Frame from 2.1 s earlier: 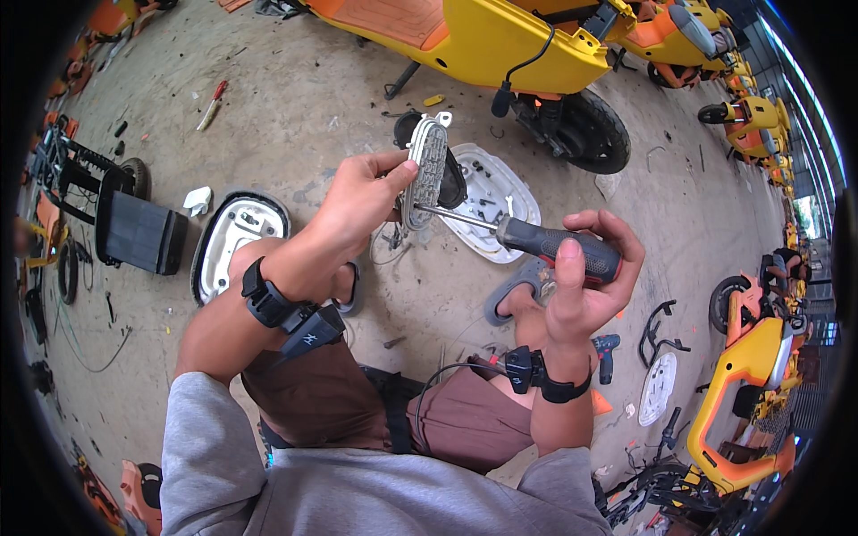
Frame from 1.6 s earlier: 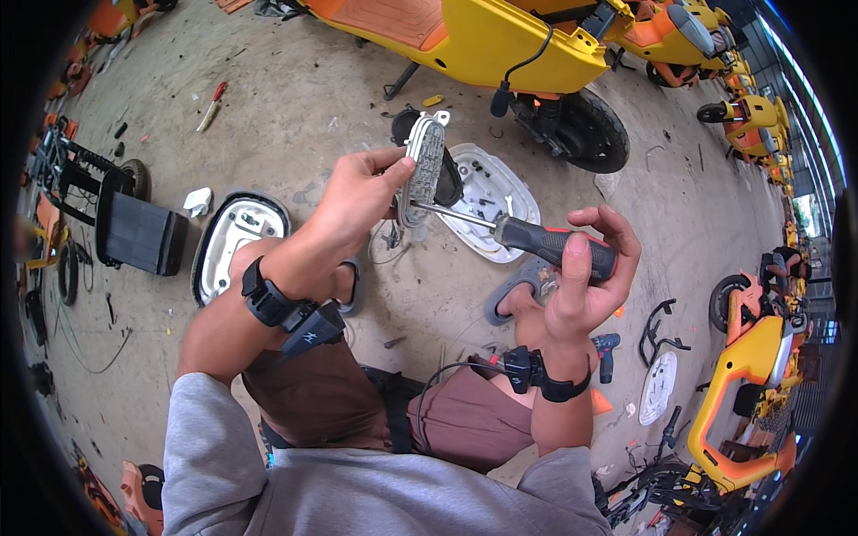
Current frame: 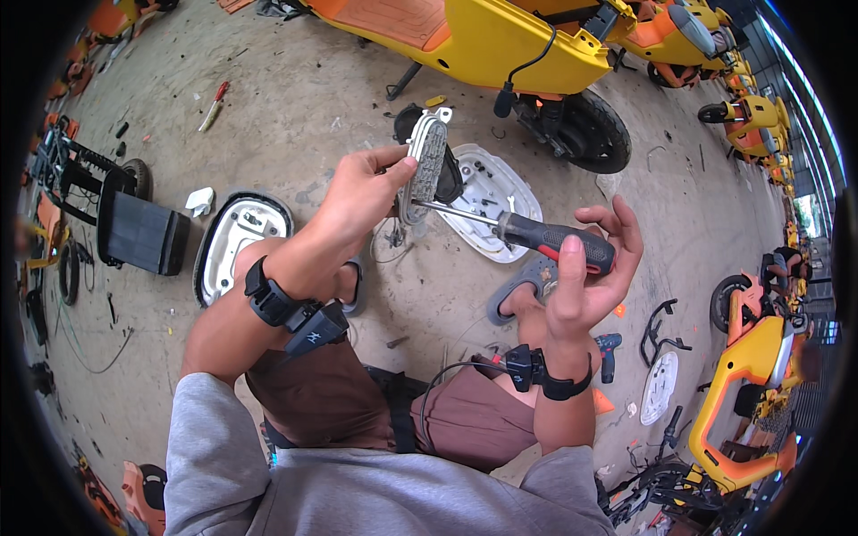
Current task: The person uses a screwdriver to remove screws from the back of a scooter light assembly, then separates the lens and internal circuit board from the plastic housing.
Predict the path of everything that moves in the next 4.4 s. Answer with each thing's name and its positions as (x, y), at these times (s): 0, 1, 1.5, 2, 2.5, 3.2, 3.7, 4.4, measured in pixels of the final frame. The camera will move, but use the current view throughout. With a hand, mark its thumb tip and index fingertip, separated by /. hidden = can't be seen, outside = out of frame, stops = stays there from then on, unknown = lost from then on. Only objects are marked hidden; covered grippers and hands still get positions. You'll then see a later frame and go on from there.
right hand: (569, 239)/(618, 196) (571, 243)/(598, 202) (567, 243)/(596, 200) (568, 252)/(603, 199) (572, 249)/(609, 200) (573, 253)/(637, 204) (569, 244)/(626, 200) (581, 239)/(631, 213)

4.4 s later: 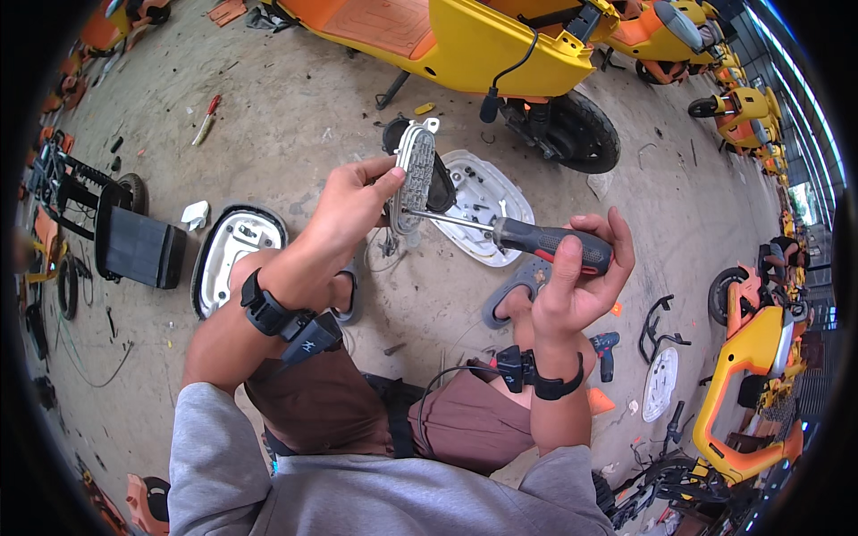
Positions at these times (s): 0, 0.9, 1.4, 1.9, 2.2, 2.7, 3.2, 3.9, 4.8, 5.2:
black and red screwdriver: (536, 239) (534, 238) (540, 238) (548, 237) (531, 221) (493, 267) (478, 275) (476, 276) (473, 285) (476, 285)
white oval light assembly with reflector and cable: (413, 177) (414, 176) (414, 176) (393, 164) (396, 147) (410, 148) stops
dark oval lens cover: (438, 181) (438, 180) (438, 180) (418, 163) (420, 149) (432, 150) stops
left hand: (403, 168)/(411, 168) (404, 169)/(412, 169) (404, 167)/(414, 169) (384, 153)/(397, 152) (383, 138)/(395, 137) (398, 137)/(411, 138) (397, 136)/(411, 136) (395, 135)/(407, 133) (393, 136)/(403, 135) (396, 135)/(411, 137)
right hand: (566, 239)/(615, 211) (563, 239)/(608, 213) (568, 240)/(611, 214) (586, 238)/(618, 216) (558, 208)/(572, 198) (503, 260)/(514, 261) (488, 270)/(498, 271) (481, 279)/(492, 277) (487, 282)/(492, 284) (491, 285)/(493, 286)

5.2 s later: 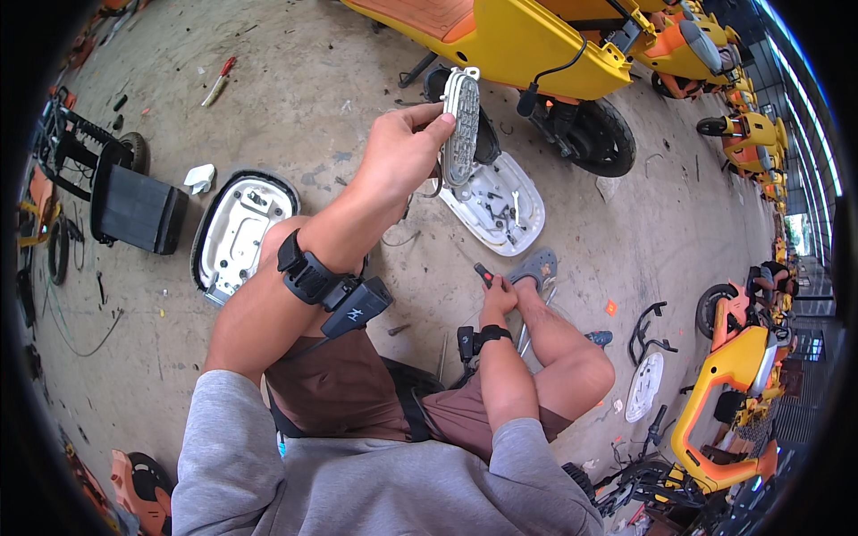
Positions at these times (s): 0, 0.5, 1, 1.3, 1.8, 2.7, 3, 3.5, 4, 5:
black and red screwdriver: (483, 272) (481, 273) (485, 272) (487, 262) (608, 213) (558, 211) (568, 196) (545, 191) (529, 193) (533, 190)
white oval light assembly with reflector and cable: (461, 129) (462, 129) (460, 130) (462, 129) (465, 130) (491, 171) (491, 167) (492, 168) (491, 164) (497, 168)
dark oval lens cover: (485, 137) (486, 136) (484, 137) (489, 135) (499, 139) (520, 187) (518, 176) (506, 153) (493, 121) (499, 123)
left hand: (452, 114)/(462, 119) (454, 115)/(462, 116) (452, 116)/(461, 115) (450, 116)/(460, 117) (442, 116)/(459, 112) (471, 149)/(486, 147) (480, 153)/(489, 151) (483, 167)/(479, 150) (487, 179)/(478, 150) (488, 182)/(485, 152)
right hand: (497, 273)/(499, 275) (497, 274)/(498, 275) (502, 276)/(500, 279) (505, 267)/(497, 268) (645, 185)/(624, 181) (559, 169)/(556, 163) (542, 172)/(544, 165) (515, 169)/(521, 156) (498, 175)/(511, 156) (504, 169)/(508, 155)

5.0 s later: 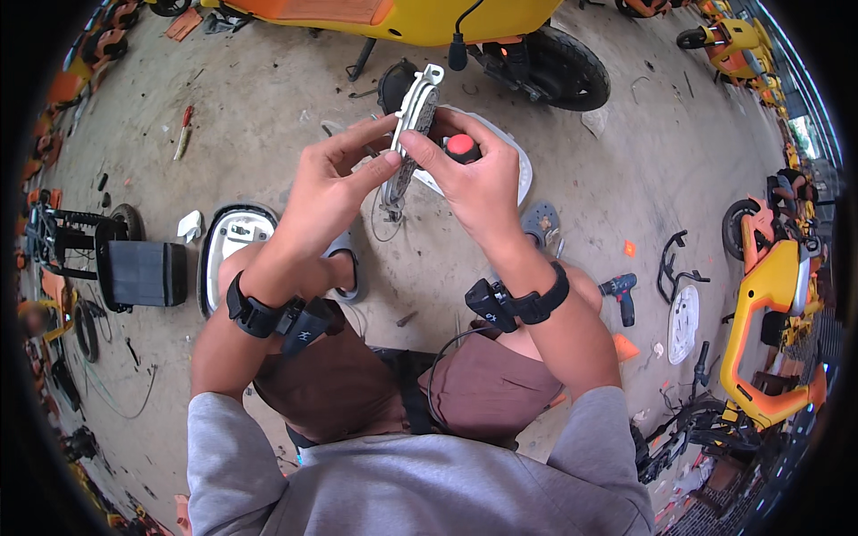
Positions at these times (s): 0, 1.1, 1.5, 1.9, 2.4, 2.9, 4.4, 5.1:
black and red screwdriver: (460, 149) (461, 153) (461, 154) (476, 152) (499, 154) (494, 156) (489, 154) (544, 145)
white oval light assembly with reflector and cable: (412, 138) (409, 137) (411, 136) (408, 147) (415, 158) (406, 163) (416, 166) (458, 132)
dark oval lens cover: (397, 91) (393, 91) (395, 92) (422, 132) (447, 171) (441, 178) (446, 186) (487, 169)
left hand: (400, 157)/(399, 125) (389, 159)/(391, 128) (392, 161)/(392, 130) (407, 170)/(401, 131) (410, 179)/(416, 136) (403, 153)/(416, 146) (411, 157)/(425, 145) (417, 160)/(423, 156)
right hand: (411, 138)/(427, 119) (420, 140)/(426, 119) (414, 143)/(429, 122) (431, 134)/(448, 125) (451, 142)/(462, 127) (455, 133)/(451, 131) (440, 149)/(444, 133) (498, 124)/(508, 102)

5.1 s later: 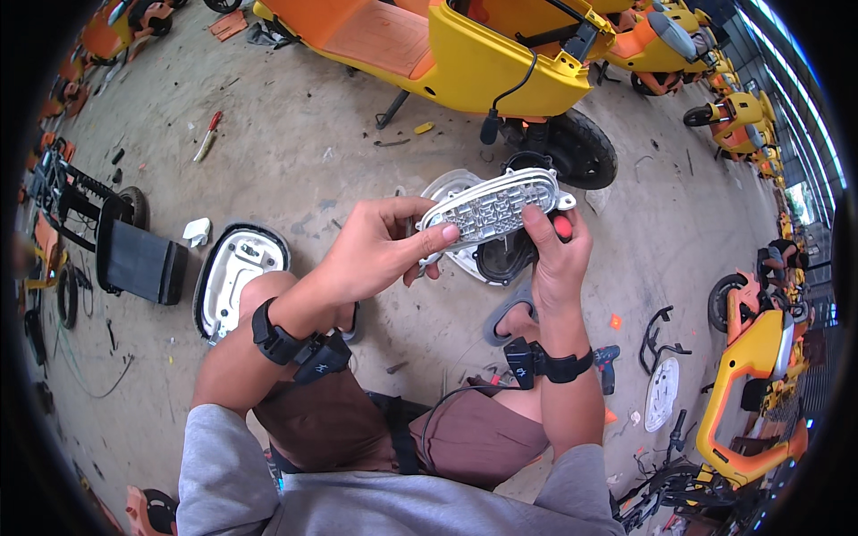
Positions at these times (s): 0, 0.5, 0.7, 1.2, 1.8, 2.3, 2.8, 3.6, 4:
black and red screwdriver: (560, 229) (560, 227) (558, 227) (560, 232) (557, 233) (556, 235) (550, 241) (546, 238) (541, 240)
white oval light assembly with reflector and cable: (492, 209) (487, 210) (486, 210) (485, 211) (483, 211) (480, 213) (478, 222) (476, 216) (473, 226)
dark oval lens cover: (509, 244) (506, 247) (504, 248) (504, 249) (502, 250) (498, 252) (495, 259) stops
right hand: (527, 208)/(535, 187) (534, 206)/(532, 186) (533, 205)/(531, 187) (534, 203)/(531, 189) (530, 206)/(531, 188) (525, 208)/(528, 189) (512, 220)/(521, 194) (514, 223)/(513, 192) (502, 227)/(510, 197)

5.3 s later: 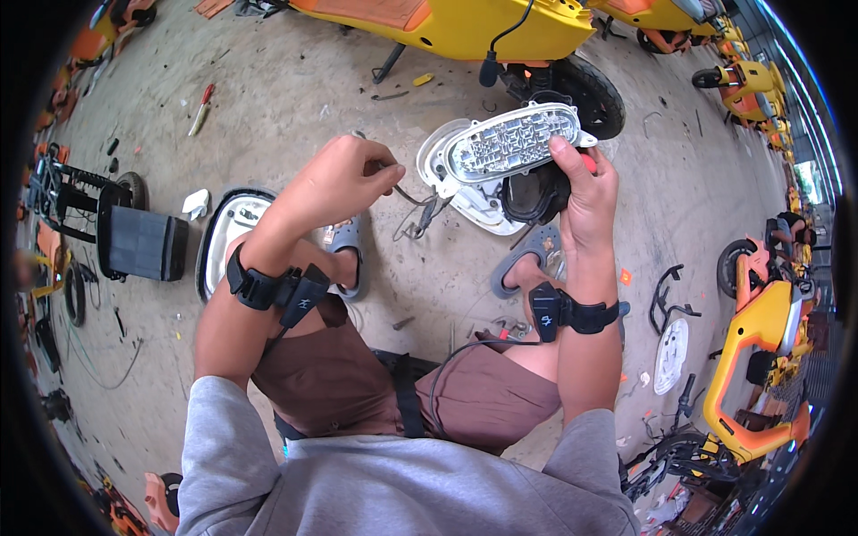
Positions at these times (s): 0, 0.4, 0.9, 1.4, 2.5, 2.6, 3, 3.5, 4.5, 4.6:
black and red screwdriver: (586, 165) (557, 168) (498, 171) (491, 166) hidden hidden hidden (484, 197) (481, 226) (480, 225)
white oval light assembly with reflector and cable: (513, 142) (492, 130) (431, 136) (421, 148) (401, 108) (396, 114) (422, 114) (447, 136) (439, 147) (437, 145)
dark oval lens cover: (536, 188) (524, 176) (462, 162) (446, 168) (418, 282) (403, 297) (386, 309) stops
left hand: (401, 167)/(391, 172) (297, 87)/(269, 57) (273, 92)/(269, 96) (415, 151)/(413, 142) (370, 84)/(404, 89) (370, 89)/(399, 91) (420, 139)/(416, 99) (444, 157)/(436, 113) (450, 179)/(431, 122) (446, 200)/(429, 121)
right hand: (554, 141)/(552, 125) (537, 132)/(534, 120) (472, 131)/(472, 123) (454, 140)/(456, 135) (419, 274)/(419, 267) (407, 289)/(406, 282) (412, 234)/(420, 228) (465, 138)/(457, 135) (489, 157)/(477, 156) (484, 163)/(475, 158)

